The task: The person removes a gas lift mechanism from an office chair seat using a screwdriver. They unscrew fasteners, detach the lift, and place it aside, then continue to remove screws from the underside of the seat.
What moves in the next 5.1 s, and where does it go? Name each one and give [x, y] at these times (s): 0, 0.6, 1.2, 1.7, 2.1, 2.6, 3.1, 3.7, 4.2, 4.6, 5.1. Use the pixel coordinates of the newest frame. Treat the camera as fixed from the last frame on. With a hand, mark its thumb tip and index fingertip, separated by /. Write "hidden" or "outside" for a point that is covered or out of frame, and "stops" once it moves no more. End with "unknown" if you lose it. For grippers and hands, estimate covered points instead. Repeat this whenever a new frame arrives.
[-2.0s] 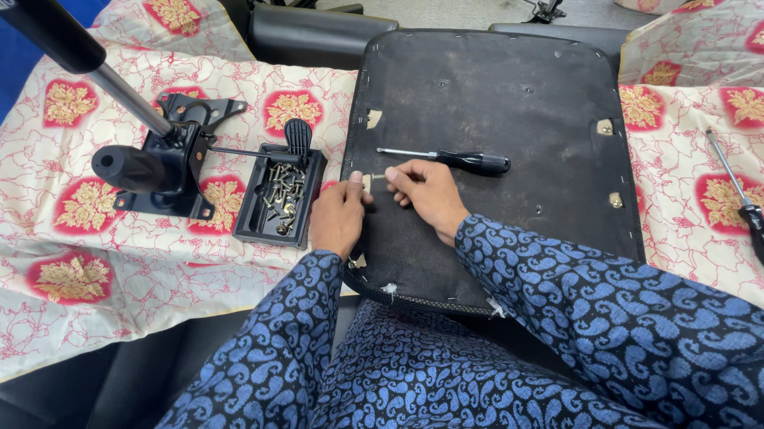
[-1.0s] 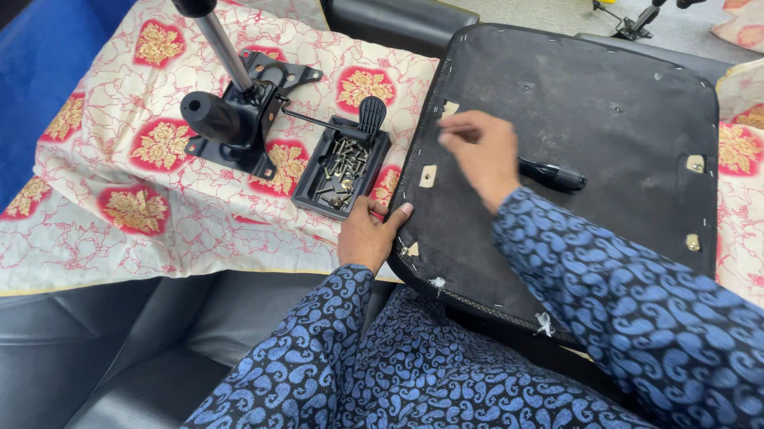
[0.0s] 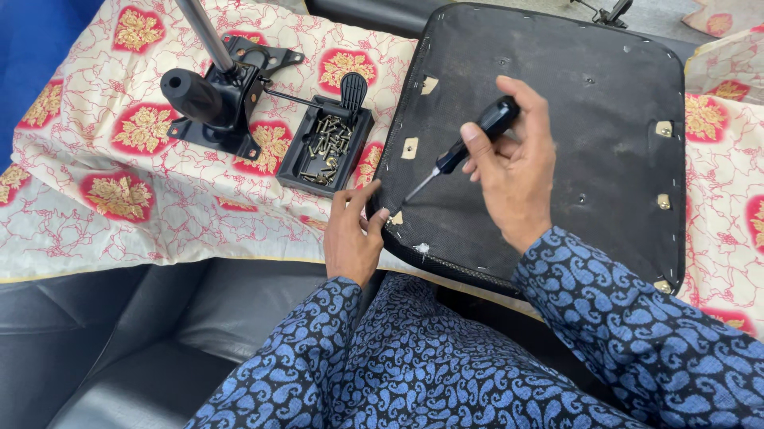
black-handled screwdriver: [463, 150] [422, 199] [401, 204] [410, 193] [408, 190] [416, 188] [417, 187] [420, 184] [411, 190] [413, 191] [418, 191]
left hand: [385, 215]/[377, 185] [390, 227]/[386, 217] [387, 229]/[383, 217] stops
right hand: [468, 132]/[503, 83] [410, 182]/[430, 127] [389, 184]/[382, 142] [405, 150]/[397, 129] [399, 147]/[395, 125] [413, 142]/[406, 127] [417, 140]/[404, 130] [413, 140]/[408, 117] [406, 148]/[395, 126] [421, 151]/[405, 133] [434, 137]/[412, 129]

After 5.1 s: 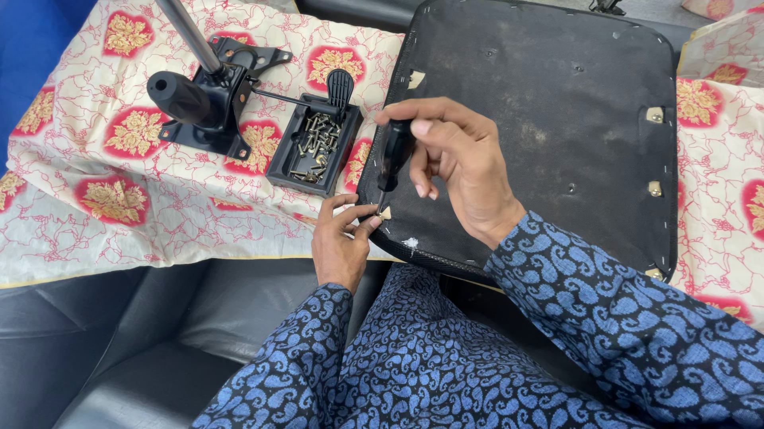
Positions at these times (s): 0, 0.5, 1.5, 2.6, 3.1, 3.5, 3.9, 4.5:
right hand: [414, 122]/[393, 116] [407, 124]/[387, 115] [391, 147]/[377, 124] [399, 140]/[378, 120] [397, 134]/[380, 115] [395, 131]/[381, 116] [391, 130]/[384, 110] [389, 136]/[381, 114]

